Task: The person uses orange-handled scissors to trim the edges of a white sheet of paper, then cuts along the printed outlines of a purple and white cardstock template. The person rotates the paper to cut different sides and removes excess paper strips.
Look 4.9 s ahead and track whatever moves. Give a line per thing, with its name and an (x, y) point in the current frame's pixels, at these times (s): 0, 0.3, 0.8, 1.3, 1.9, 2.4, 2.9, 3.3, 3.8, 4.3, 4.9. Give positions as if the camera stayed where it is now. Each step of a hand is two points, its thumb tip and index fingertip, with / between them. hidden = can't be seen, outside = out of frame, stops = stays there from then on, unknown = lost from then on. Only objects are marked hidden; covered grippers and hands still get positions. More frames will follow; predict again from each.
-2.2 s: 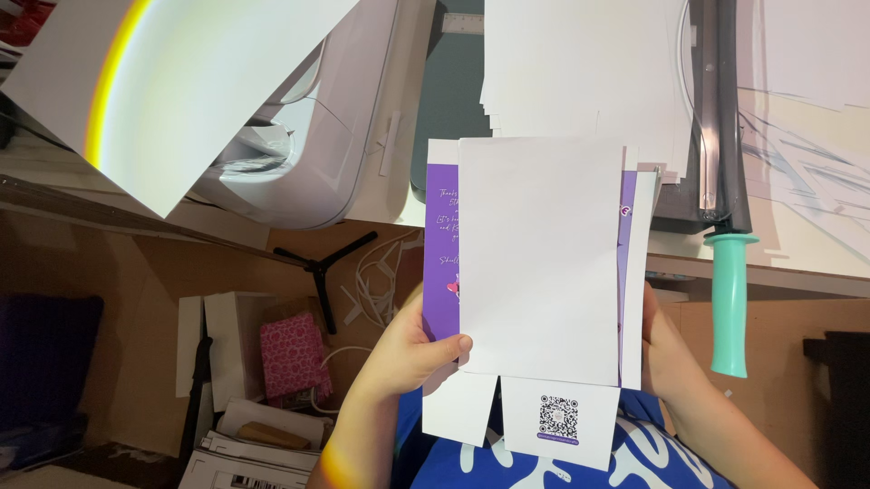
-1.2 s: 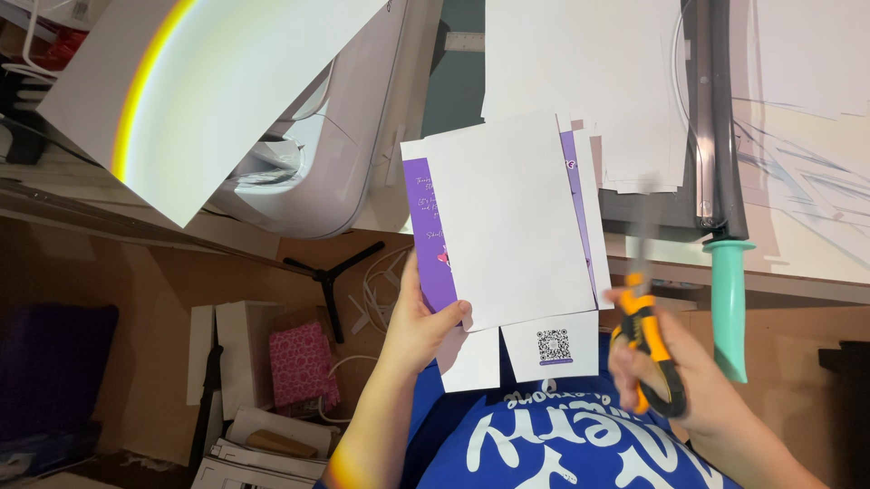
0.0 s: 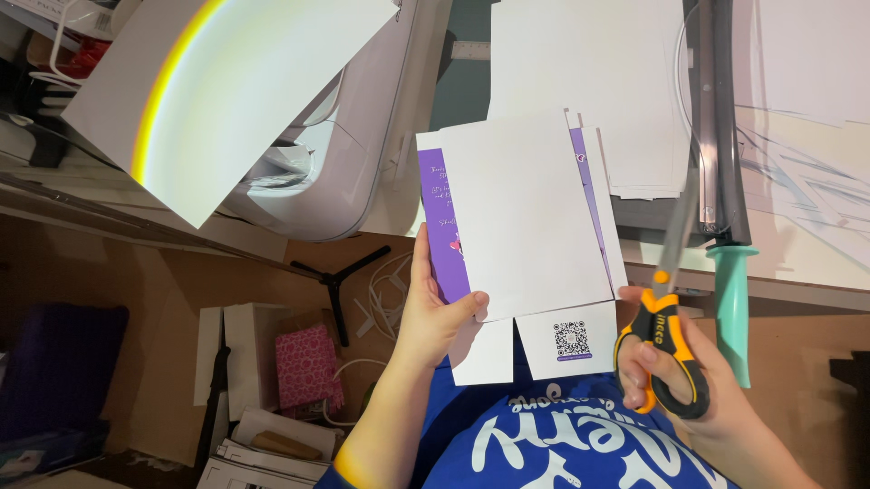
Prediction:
orange-handled scissors: (662, 302) (657, 306) (600, 333) (665, 420) (652, 343) (633, 341) (636, 331) (654, 328) (634, 235) (638, 182) (700, 239)
cut-out purple and white template with flaps: (519, 265) (511, 246) (572, 276) (657, 227) (608, 208) (596, 193) (591, 182) (597, 173) (595, 124) (555, 23) (555, 23)
small white paper sheet: (525, 217) (511, 192) (569, 215) hidden hidden hidden (485, 137) (467, 134) (466, 168) (462, 209) (554, 276)
left hand: (484, 295)/(425, 225) (474, 284)/(410, 214) (495, 290)/(524, 243) (621, 338)/(620, 274) (465, 244)/(460, 225) (512, 240)/(536, 222) (493, 232)/(492, 218) (507, 236)/(485, 200) (498, 263)/(481, 221) (425, 292)/(432, 259) (471, 309)/(492, 322)
right hand: (638, 345)/(619, 294) (634, 353)/(620, 297) (609, 375)/(575, 339) (667, 367)/(638, 415) (677, 331)/(677, 373) (637, 320)/(632, 372) (639, 382)/(596, 319) (621, 384)/(610, 313) (590, 275)/(606, 223) (599, 229)/(606, 185) (655, 319)/(644, 220)

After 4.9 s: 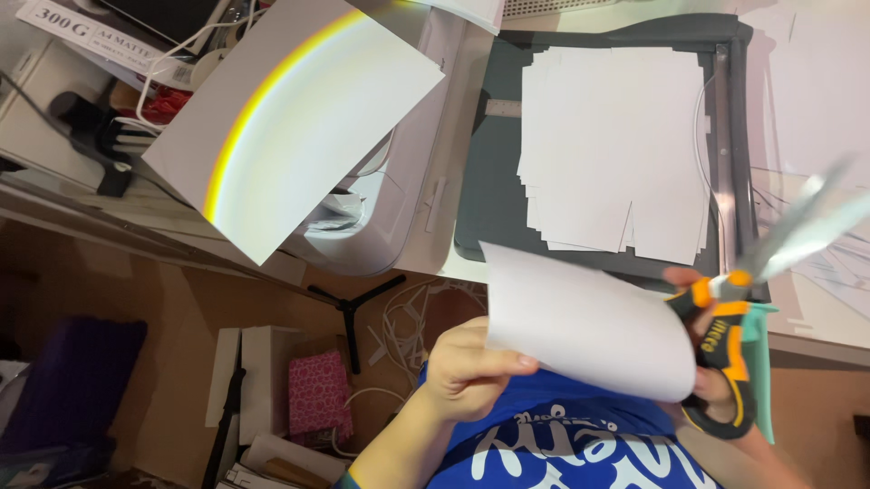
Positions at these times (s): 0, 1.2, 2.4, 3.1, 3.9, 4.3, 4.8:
orange-handled scissors: (727, 296) (587, 277) (580, 270) (657, 244) (675, 239) (682, 241) (751, 220)
small white paper sheet: (587, 323) (560, 212) (555, 204) (615, 141) (622, 139) hidden hidden
full cardstock sheet with purple template print: (291, 120) (291, 120) (337, 133) (493, 218) (500, 208) (553, 212) (595, 252)
left hand: (506, 351)/(530, 366) (504, 250)/(500, 226) (401, 149)/(429, 145) (606, 258)/(611, 251) (548, 276)/(568, 243) (617, 270)/(637, 236) (487, 237)/(458, 199)
right hand: (685, 371)/(671, 273) (577, 318)/(586, 269) (582, 318)/(585, 264) (624, 280)/(633, 259) (626, 258)/(651, 249) (630, 280)/(652, 266) (683, 250)/(726, 234)

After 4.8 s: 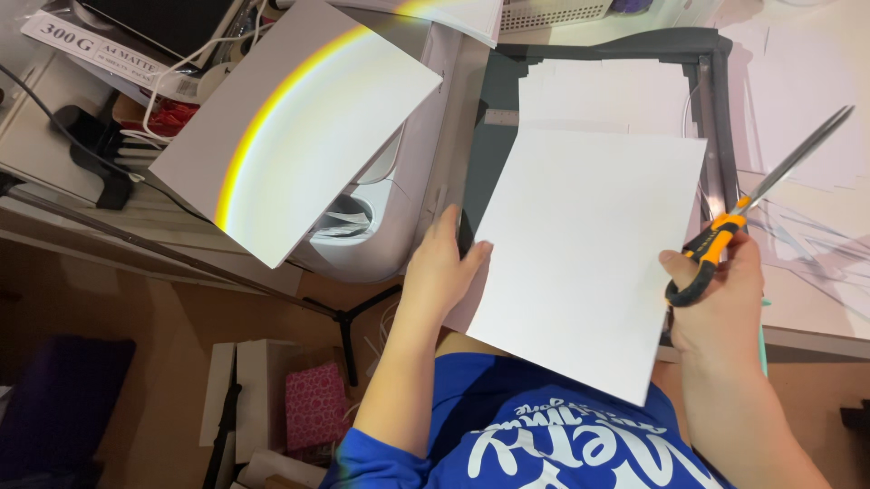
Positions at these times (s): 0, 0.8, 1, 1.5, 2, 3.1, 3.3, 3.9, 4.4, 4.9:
orange-handled scissors: (730, 221) (756, 230) (751, 231) (746, 238) (697, 249) (633, 280) (631, 280) (624, 283) (615, 292) (585, 322)
full cardstock sheet with purple template print: (587, 255) (602, 217) (607, 215) (607, 219) (589, 223) (580, 239) (582, 237) (575, 244) (572, 242) (583, 238)
left hand: (483, 244)/(453, 208) (497, 240)/(481, 218) (498, 256)/(471, 223) (486, 284)/(467, 241) (489, 271)/(507, 262) (510, 272)/(519, 227) (489, 244)/(527, 217) (497, 247)/(534, 227) (501, 241)/(511, 203) (507, 251)/(495, 207)
right hand: (669, 251)/(708, 235) (697, 274)/(752, 239) (701, 275)/(757, 239) (703, 283)/(757, 246) (680, 298)/(712, 254) (661, 331)/(643, 270) (660, 331)/(640, 270) (657, 332)/(636, 274) (650, 342)/(625, 283) (589, 357)/(581, 322)

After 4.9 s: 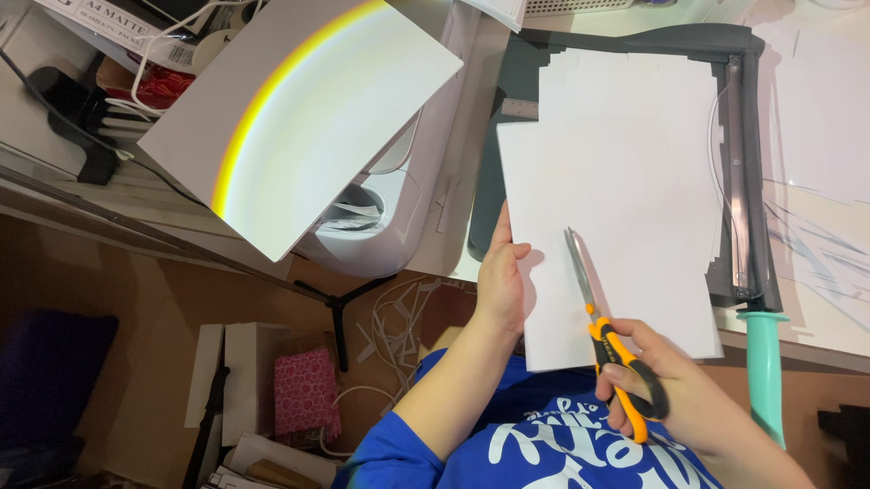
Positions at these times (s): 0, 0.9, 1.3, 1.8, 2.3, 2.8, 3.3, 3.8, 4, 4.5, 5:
orange-handled scissors: (600, 329) (610, 287) (617, 283) (635, 297) (627, 295) (640, 306) (644, 306) (655, 321) (644, 326) (684, 384) (703, 355)
small white paper sheet: hidden hidden hidden (570, 244) (569, 266) (512, 196) hidden hidden hidden (638, 229) (635, 238)
full cardstock sheet with purple template print: (605, 242) (595, 244) (591, 236) (592, 230) (596, 226) (613, 232) (613, 237) (584, 234) (593, 226) (599, 217) (592, 234)
left hand: (523, 250)/(511, 203) (537, 264)/(529, 197) (566, 246)/(541, 192) (572, 247)/(542, 192) (570, 249)/(546, 197) (545, 232)/(545, 205) (551, 252)/(546, 201) (556, 271)/(548, 182) (514, 213)/(551, 168) (629, 251)/(620, 199) (622, 260)/(615, 220)
right hand: (604, 366)/(595, 328) (622, 323)/(608, 282) (645, 315)/(617, 282) (640, 314)/(615, 282) (632, 323)/(612, 282) (616, 366)/(659, 288) (638, 362)/(657, 289) (683, 371)/(647, 316) (671, 371)/(627, 326) (679, 357)/(631, 355) (725, 364)/(670, 336)

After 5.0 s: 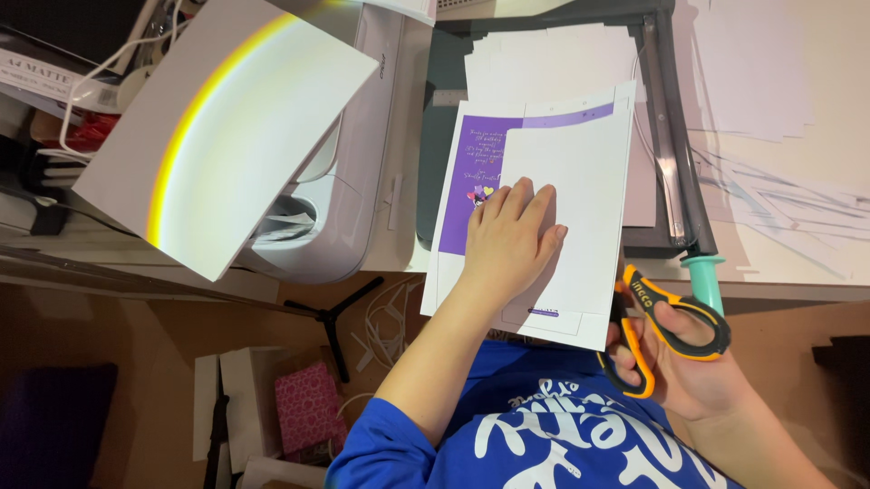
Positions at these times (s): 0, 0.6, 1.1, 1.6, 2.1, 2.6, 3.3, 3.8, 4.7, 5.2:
orange-handled scissors: (642, 306) (658, 268) (671, 256) (651, 281) (645, 284) (664, 303) (663, 282) (647, 284) (656, 306) (631, 332)
small white paper sheet: (567, 204) (558, 212) (551, 224) (521, 250) (519, 243) (492, 220) (504, 214) (511, 218) (514, 227) (516, 197)
full cardstock sheet with purple template print: (527, 206) (521, 218) (516, 222) (507, 219) (511, 209) (505, 189) (518, 188) (519, 187) (511, 194) (503, 155)
left hand: (558, 227)/(547, 190) (569, 269)/(562, 242) (521, 316)/(519, 292) (376, 270)/(425, 245) (521, 293)/(545, 292) (474, 262)/(478, 267) (569, 289)/(567, 281) (570, 287)/(579, 285) (527, 262)/(530, 279) (536, 243)/(549, 263)
right hand: (659, 310)/(612, 293) (692, 301)/(638, 270) (696, 293)/(653, 294) (683, 312)/(639, 299) (680, 310)/(630, 299) (716, 338)/(647, 316) (649, 318)/(647, 283) (635, 320)/(631, 286) (633, 345)/(640, 310) (637, 380)/(601, 322)

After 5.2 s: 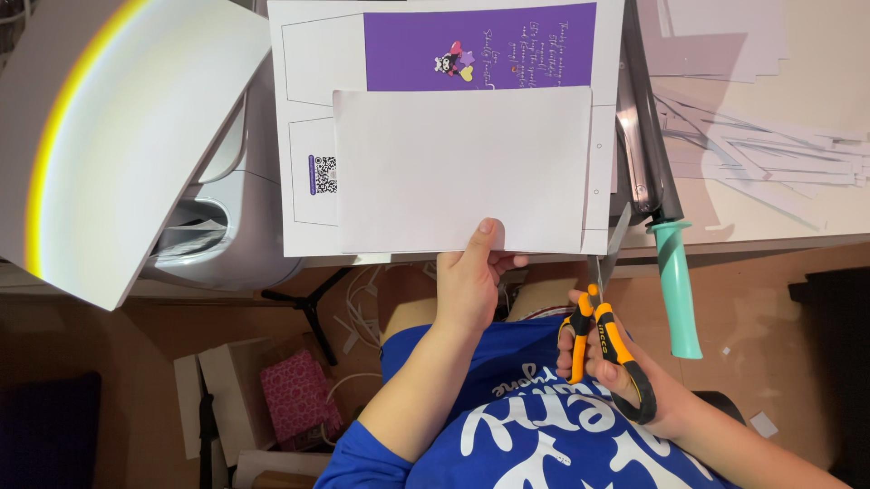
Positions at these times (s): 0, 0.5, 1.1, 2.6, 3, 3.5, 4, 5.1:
orange-handled scissors: (594, 307) (584, 297) (581, 296) (585, 298) (586, 299) (589, 298) (591, 310) (595, 338)
small white paper sheet: (462, 171) (466, 186) (467, 198) (462, 203) (473, 191) (460, 197) (454, 206) (449, 233)
full cardstock sheet with purple template print: (443, 125) (445, 142) (454, 166) (452, 168) (466, 159) (443, 161) (432, 166) (423, 193)
left hand: (489, 221)/(504, 241) (489, 232)/(508, 249) (497, 237)/(516, 249) (563, 292)/(552, 297) (530, 249)/(553, 254) (536, 246)/(565, 259) (535, 260)/(565, 273) (540, 286)/(563, 302)
right hand: (599, 361)/(566, 297) (583, 355)/(562, 293) (582, 348)/(559, 293) (589, 345)/(568, 305) (587, 346)/(569, 297) (588, 352)/(573, 299) (591, 371)/(572, 303) (596, 406)/(569, 312)

